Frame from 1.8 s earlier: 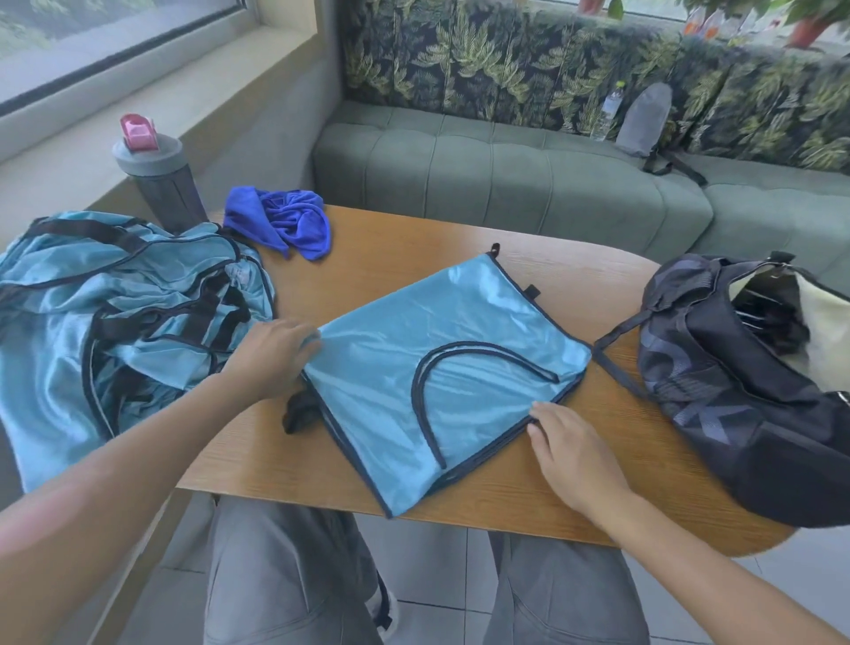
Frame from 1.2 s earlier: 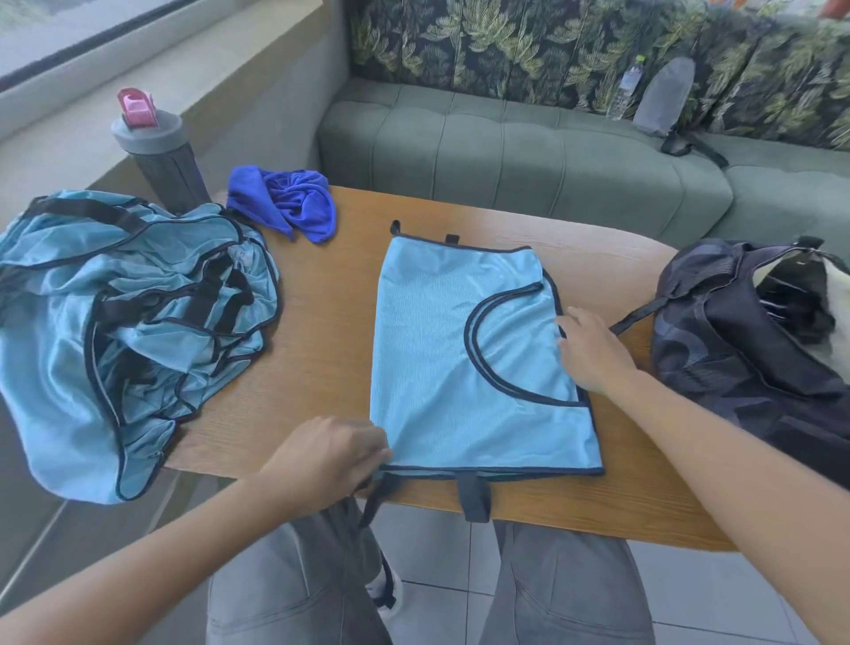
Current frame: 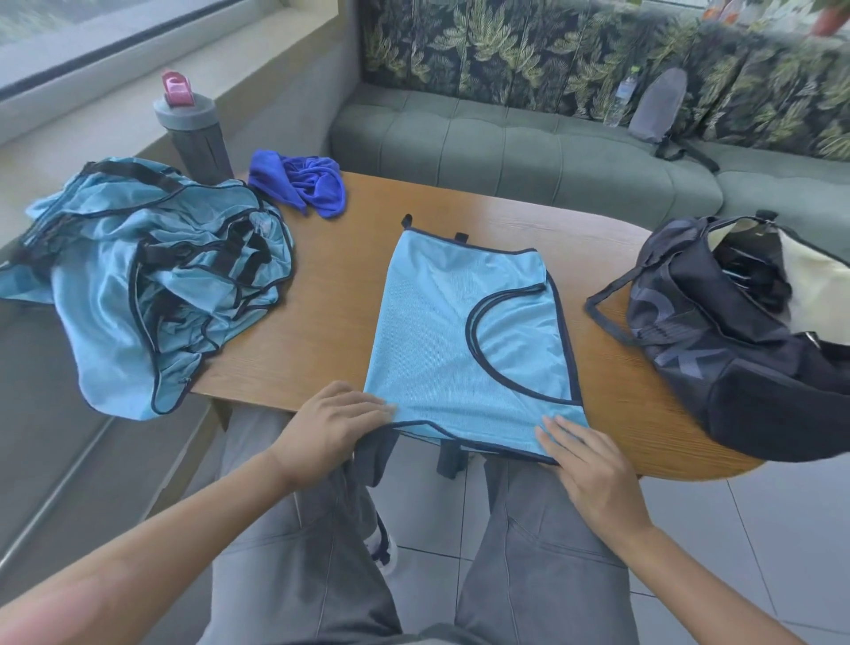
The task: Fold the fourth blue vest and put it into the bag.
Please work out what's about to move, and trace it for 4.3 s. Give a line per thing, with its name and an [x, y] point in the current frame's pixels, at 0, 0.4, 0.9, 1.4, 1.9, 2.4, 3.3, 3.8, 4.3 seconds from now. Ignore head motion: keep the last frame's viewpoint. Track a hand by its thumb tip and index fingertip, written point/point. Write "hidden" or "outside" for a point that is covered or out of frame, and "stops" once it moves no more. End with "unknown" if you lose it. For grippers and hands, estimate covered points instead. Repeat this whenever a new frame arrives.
light blue vest with black trim: [471, 346] [467, 350] [464, 335] [467, 323] [461, 327] [458, 365] [425, 361] [423, 346] [419, 339]
left hand: [366, 421]/[390, 418] [366, 392]/[378, 390] [370, 299]/[349, 334] [395, 240]/[391, 262] [409, 317]/[382, 286] [402, 322]/[384, 293] [406, 293]/[424, 260] [401, 305]/[411, 271] [343, 431]/[387, 380]
right hand: [566, 453]/[541, 430] [575, 455]/[565, 430] [569, 358]/[563, 351] [549, 275]/[546, 277] [503, 311]/[496, 296] [420, 312]/[409, 283] [437, 300]/[443, 265] [444, 300]/[447, 264] [467, 436]/[464, 363]

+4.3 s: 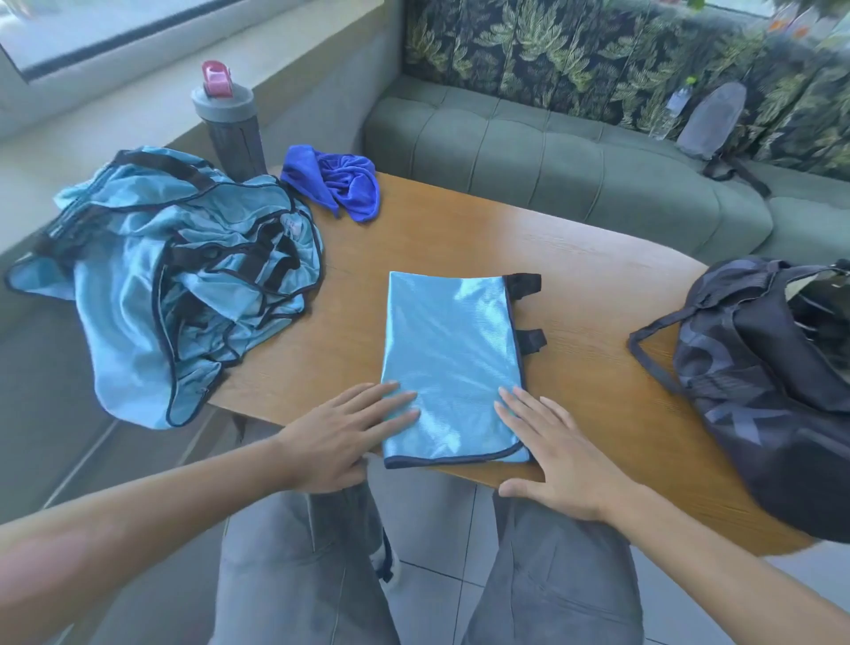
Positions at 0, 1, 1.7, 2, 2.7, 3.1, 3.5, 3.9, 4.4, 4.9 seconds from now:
light blue vest with black trim: [452, 368] [478, 381] [472, 365] [472, 365] [475, 372] [493, 390] [501, 388] [500, 383] [485, 424] [491, 398]
left hand: [363, 459]/[413, 409] [419, 359]/[416, 388] [405, 327]/[402, 334] [400, 329]/[399, 329] [454, 356]/[460, 321] [451, 382]/[454, 373] [459, 405]/[494, 375] [457, 402]/[487, 369] [417, 474]/[476, 444] [457, 397]/[457, 408]
right hand: [496, 481]/[498, 399] [543, 410]/[540, 401] [534, 342]/[540, 353] [531, 341]/[544, 351] [499, 366]/[504, 328] [516, 361]/[483, 330] [535, 368]/[518, 344] [506, 462]/[520, 394] [526, 498]/[513, 441] [538, 412]/[541, 415]

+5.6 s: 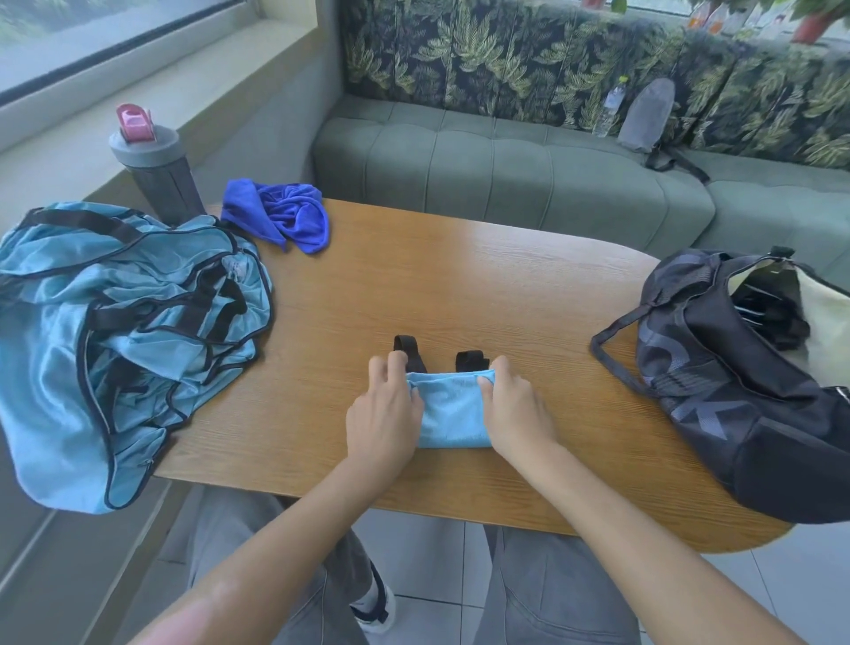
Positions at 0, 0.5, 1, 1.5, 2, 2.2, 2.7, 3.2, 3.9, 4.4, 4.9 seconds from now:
light blue vest with black trim: [450, 410] [455, 413] [449, 413] [459, 391] [554, 360] [584, 374] [714, 336] [797, 346] [751, 317] [768, 282] [760, 272]
black duffel bag: [749, 379] [749, 379] [749, 379] [749, 379] [749, 379] [749, 379] [749, 379] [749, 379] [688, 412] [694, 411] [698, 410]
left hand: [410, 391]/[401, 372] [443, 394]/[449, 351] [455, 396]/[450, 367] [463, 388]/[457, 367] [552, 383]/[523, 356] [588, 345]/[582, 363] [698, 320]/[699, 346] [783, 362]/[753, 355] [759, 259]/[781, 267] [786, 247]/[791, 251] [769, 228]/[809, 246]
right hand: [486, 374]/[495, 377] [482, 379]/[493, 356] [480, 384]/[485, 364] [507, 361]/[508, 318] [554, 350]/[524, 348] [593, 348]/[557, 352] [734, 333]/[675, 327] [823, 325]/[771, 336] [791, 318]/[764, 320] [793, 282]/[772, 282] [795, 265]/[781, 263]

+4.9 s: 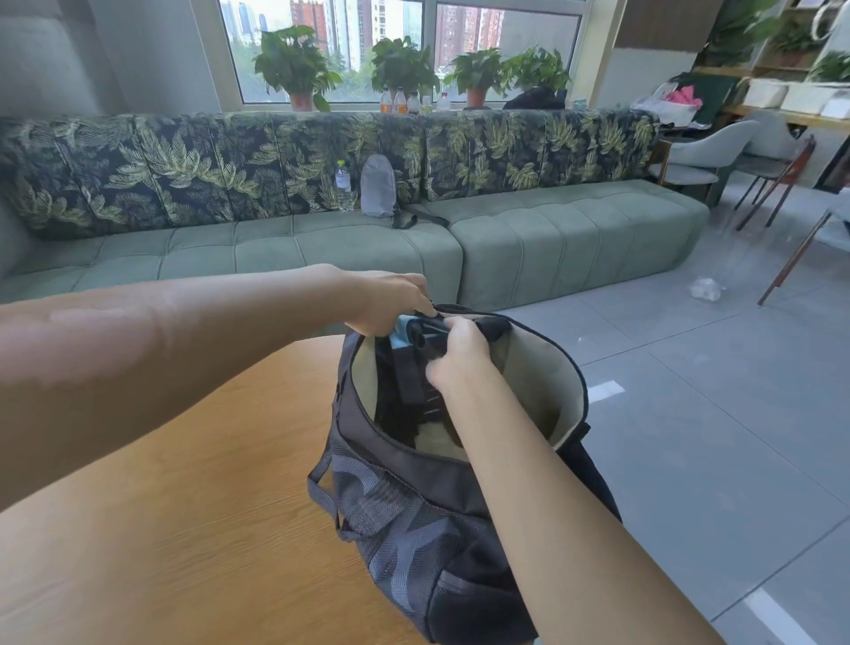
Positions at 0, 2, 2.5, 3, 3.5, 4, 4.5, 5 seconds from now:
black duffel bag: [458, 485] [453, 459] [468, 455] [472, 460] [471, 462] [466, 461] [475, 455] [472, 447]
left hand: [381, 308]/[434, 308] [378, 297]/[420, 287] [388, 291]/[417, 291] [393, 293]/[420, 295] [390, 299]/[424, 299] [385, 312]/[416, 305] [385, 328]/[422, 310] [357, 347]/[381, 324]
right hand: [434, 328]/[431, 326] [418, 322]/[415, 321] [397, 341]/[400, 310] [382, 343]/[394, 320] [376, 352]/[387, 315] [381, 383]/[381, 345] [437, 383]/[457, 328] [451, 371]/[468, 342]

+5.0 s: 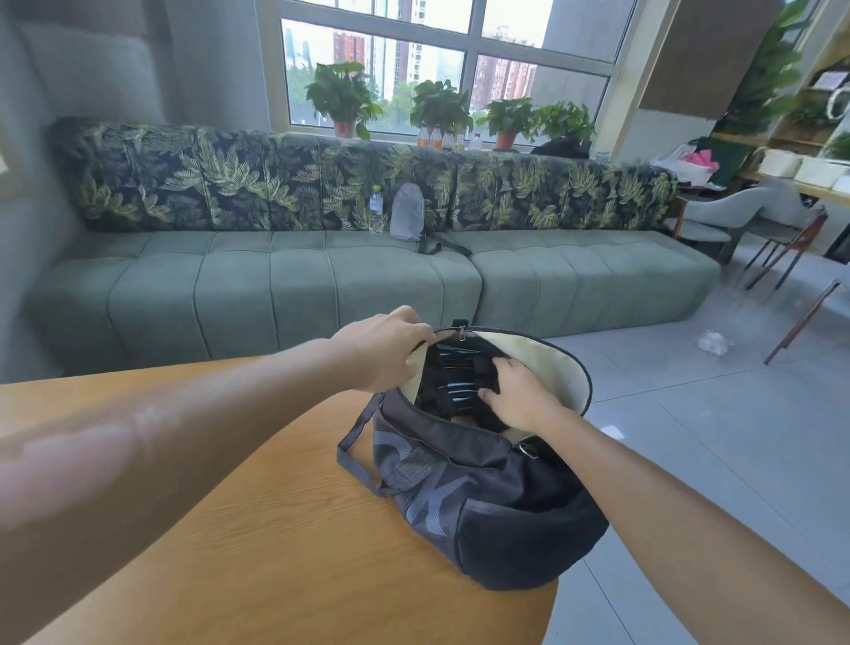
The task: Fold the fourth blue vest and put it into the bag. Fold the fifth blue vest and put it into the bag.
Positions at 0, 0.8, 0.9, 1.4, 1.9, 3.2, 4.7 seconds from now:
light blue vest with black trim: hidden hidden hidden outside outside outside [36, 564]
black duffel bag: [485, 465] [509, 417] stops
left hand: [410, 356]/[430, 338] outside outside outside outside outside outside
right hand: [481, 388]/[497, 364] [200, 571]/[194, 560] [129, 600]/[125, 591] outside outside [146, 547]/[176, 546] [159, 550]/[166, 542]

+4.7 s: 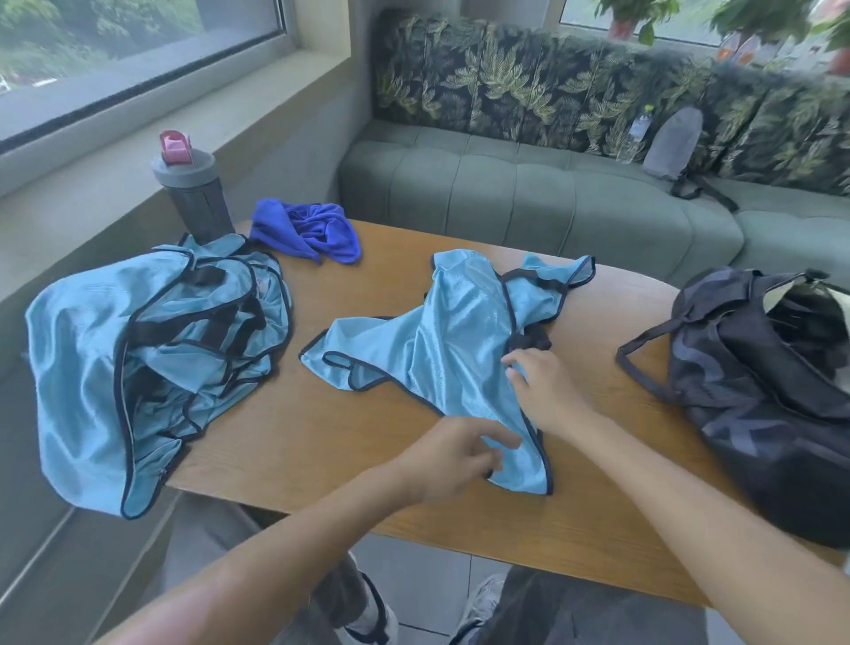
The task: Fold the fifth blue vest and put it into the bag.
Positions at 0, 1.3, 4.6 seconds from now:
light blue vest with black trim: [458, 343] [462, 380] hidden
left hand: [488, 455]/[516, 447] [323, 373]/[327, 400] unknown
right hand: [512, 368]/[505, 366] [575, 466]/[575, 438] unknown

